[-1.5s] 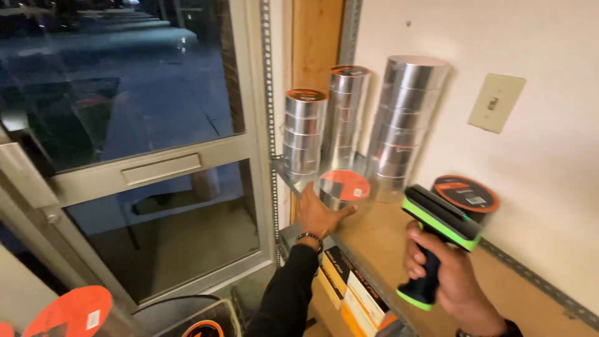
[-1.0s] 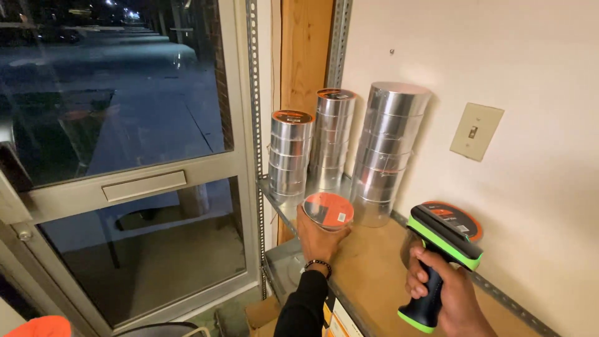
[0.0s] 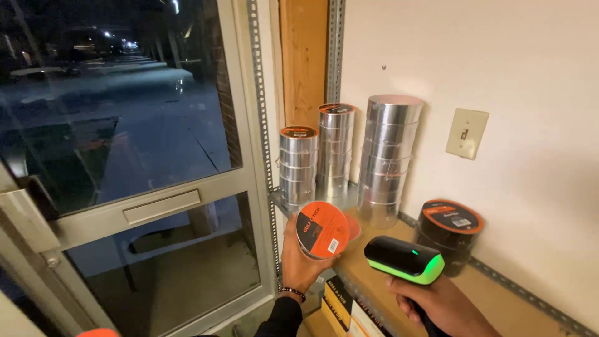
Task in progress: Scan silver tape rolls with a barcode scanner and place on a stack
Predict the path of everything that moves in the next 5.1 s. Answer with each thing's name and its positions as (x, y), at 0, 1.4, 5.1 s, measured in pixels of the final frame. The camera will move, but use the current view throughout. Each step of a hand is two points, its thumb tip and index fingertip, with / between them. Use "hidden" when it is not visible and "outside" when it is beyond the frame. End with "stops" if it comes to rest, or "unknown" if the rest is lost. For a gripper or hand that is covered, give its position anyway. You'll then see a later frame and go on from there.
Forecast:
black and green barcode scanner: (405, 264) (348, 328) hidden
silver tape roll with orange label: (322, 230) (241, 335) hidden
left hand: (337, 256)/(293, 215) outside/(211, 323) (372, 251)/(327, 214)
right hand: (388, 281)/(389, 288) outside unknown

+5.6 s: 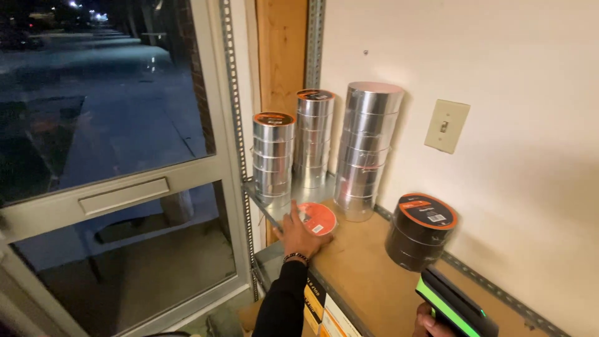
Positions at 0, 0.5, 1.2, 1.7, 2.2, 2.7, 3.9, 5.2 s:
black and green barcode scanner: hidden (457, 310) (432, 315) (430, 317) (464, 314) (396, 302) outside outside
silver tape roll with orange label: (315, 221) (325, 227) (346, 243) (350, 244) (338, 245) (254, 276) outside outside
left hand: (335, 235)/(292, 199) (338, 250)/(307, 204) (356, 269)/(332, 216) (359, 271)/(333, 216) (352, 276)/(318, 214) (286, 300)/(237, 240) outside outside

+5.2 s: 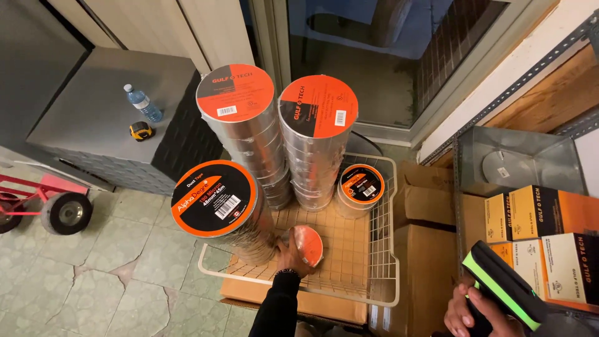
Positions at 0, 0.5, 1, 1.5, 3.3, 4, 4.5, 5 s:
black and green barcode scanner: (501, 290) (497, 288) (475, 278) (567, 289) hidden outside outside (541, 290)
silver tape roll with orange label: hidden hidden hidden hidden hidden outside (548, 170) (433, 195)
left hand: (324, 262)/(290, 228) (316, 270)/(291, 231) (326, 239)/(323, 242) (436, 191)/(407, 208) unknown
right hand: (472, 294)/(459, 292) (465, 291)/(454, 290) (446, 282)/(436, 283) (524, 282)/(516, 295) unknown

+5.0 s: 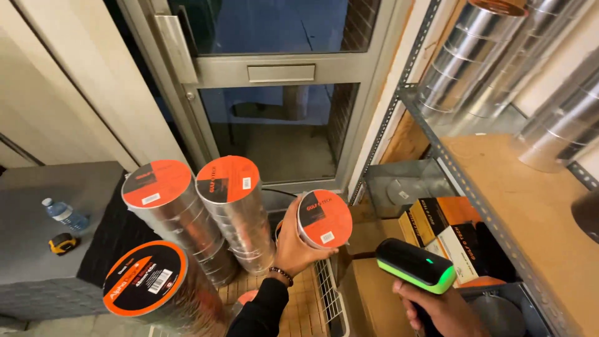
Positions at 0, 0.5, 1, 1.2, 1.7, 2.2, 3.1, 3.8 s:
black and green barcode scanner: (416, 268) (391, 267) (384, 265) (380, 266) (370, 273) (345, 290) (339, 302) (341, 293)
silver tape roll with orange label: (324, 220) (312, 225) (308, 229) (307, 236) (275, 278) (255, 301) (252, 308) (250, 305)
left hand: (336, 252)/(300, 197) (324, 256)/(288, 205) (322, 261)/(286, 211) (319, 268)/(291, 234) (293, 305)/(269, 288) (270, 323)/(250, 313) (271, 327)/(252, 327) (267, 313)/(248, 318)
right hand: (397, 287)/(397, 294) (375, 285)/(386, 299) (368, 286)/(382, 302) (365, 285)/(376, 300) (357, 295)/(361, 302) (336, 312)/(338, 320) (329, 326)/(333, 331) (331, 316)/(334, 323)

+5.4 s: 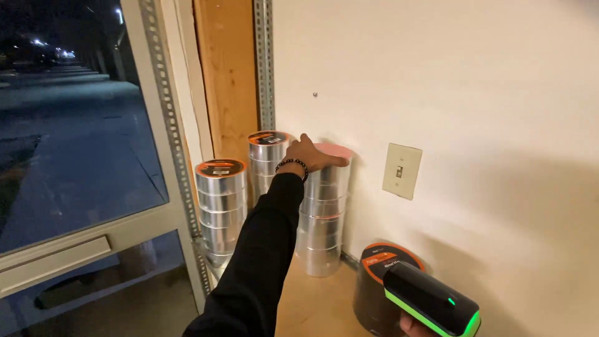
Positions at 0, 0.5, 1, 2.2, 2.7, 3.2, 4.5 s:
black and green barcode scanner: hidden hidden (410, 295) outside outside outside outside
silver tape roll with orange label: (328, 161) (331, 156) (291, 168) outside outside outside outside
left hand: (350, 162)/(307, 142) (352, 167)/(308, 127) (307, 194)/(277, 140) outside outside outside outside

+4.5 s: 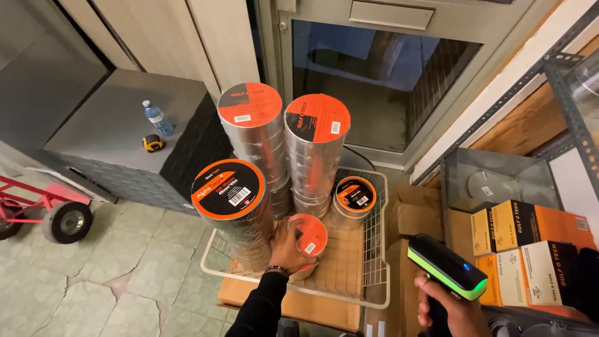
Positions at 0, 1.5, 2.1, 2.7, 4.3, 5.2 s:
black and green barcode scanner: (446, 271) (427, 251) (526, 264) outside hidden outside
silver tape roll with orange label: outside outside outside outside outside (529, 157)
left hand: (315, 262)/(302, 222) (316, 258)/(304, 244) (400, 231)/(374, 241) outside outside (520, 203)/(522, 111)
right hand: (420, 279)/(418, 285) (404, 257)/(401, 261) (489, 263)/(488, 269) outside unknown

